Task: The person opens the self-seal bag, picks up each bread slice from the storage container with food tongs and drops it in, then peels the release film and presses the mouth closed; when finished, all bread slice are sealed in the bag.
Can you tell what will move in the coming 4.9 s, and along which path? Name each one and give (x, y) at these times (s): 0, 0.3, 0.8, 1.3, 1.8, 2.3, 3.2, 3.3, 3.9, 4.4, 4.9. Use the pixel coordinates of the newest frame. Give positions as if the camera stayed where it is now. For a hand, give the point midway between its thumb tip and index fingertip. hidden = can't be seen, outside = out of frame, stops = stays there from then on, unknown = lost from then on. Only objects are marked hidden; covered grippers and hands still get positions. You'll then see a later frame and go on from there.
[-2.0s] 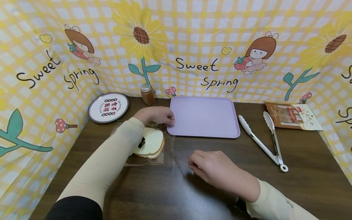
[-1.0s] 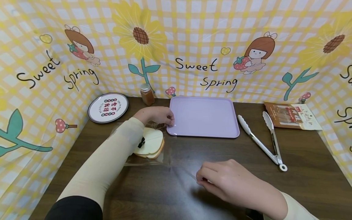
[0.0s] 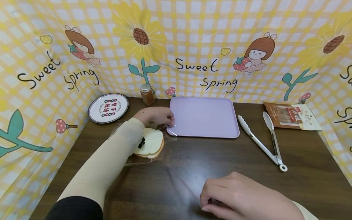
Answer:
thin clear release film strip: (185, 186) (193, 186) (204, 185) (218, 170) (223, 167) stops
left hand: (166, 125) (166, 125) (166, 124) (167, 124) (163, 124) (161, 124) (161, 124) (161, 124) (162, 124) (161, 125) (158, 122)
right hand: (199, 206) (201, 210) (211, 167) (226, 146) (234, 146) (214, 149) (158, 171) (156, 172) (152, 166) (149, 161) (151, 162)

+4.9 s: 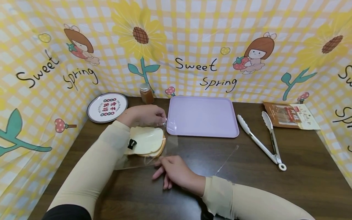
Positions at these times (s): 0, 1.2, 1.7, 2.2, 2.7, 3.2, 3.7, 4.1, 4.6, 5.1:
clear self-seal bag with bread slices: (147, 142) (183, 124) (179, 129) (185, 137) (183, 134) (181, 144) (181, 141) stops
left hand: (158, 122) (151, 102) (148, 108) (152, 113) (145, 112) (139, 126) (144, 124) (152, 120) (147, 118) (146, 117)
right hand: (151, 161) (205, 115) (211, 122) unknown

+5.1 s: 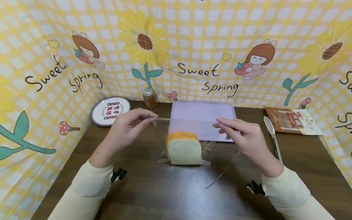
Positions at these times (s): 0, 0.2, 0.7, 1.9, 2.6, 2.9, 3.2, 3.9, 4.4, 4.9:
clear self-seal bag with bread slices: (184, 144) (184, 143) (185, 146) (184, 147) (184, 146) (184, 147) (182, 146) (185, 146) (184, 147) (181, 151)
left hand: (149, 119) (149, 120) (148, 123) (146, 126) (148, 126) (150, 128) (149, 123) (147, 127) (148, 128) (150, 129)
right hand: (212, 125) (213, 126) (215, 131) (217, 135) (212, 133) (210, 134) (208, 131) (213, 135) (202, 127) (164, 132)

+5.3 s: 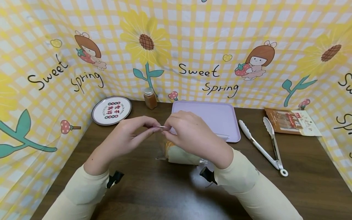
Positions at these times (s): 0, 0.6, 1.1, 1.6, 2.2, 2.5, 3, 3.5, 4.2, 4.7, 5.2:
clear self-seal bag with bread slices: (181, 151) (180, 148) (178, 147) (177, 147) (171, 148) (162, 151) (140, 158) (138, 151) (138, 147) stops
left hand: (152, 129) (150, 129) (146, 128) (143, 128) (136, 127) (121, 129) (104, 125) (106, 118) (112, 119) (116, 118) (115, 112)
right hand: (160, 132) (168, 134) (180, 135) (191, 138) (201, 141) (195, 148) (172, 140) (160, 126) (157, 120) (160, 125) (175, 128)

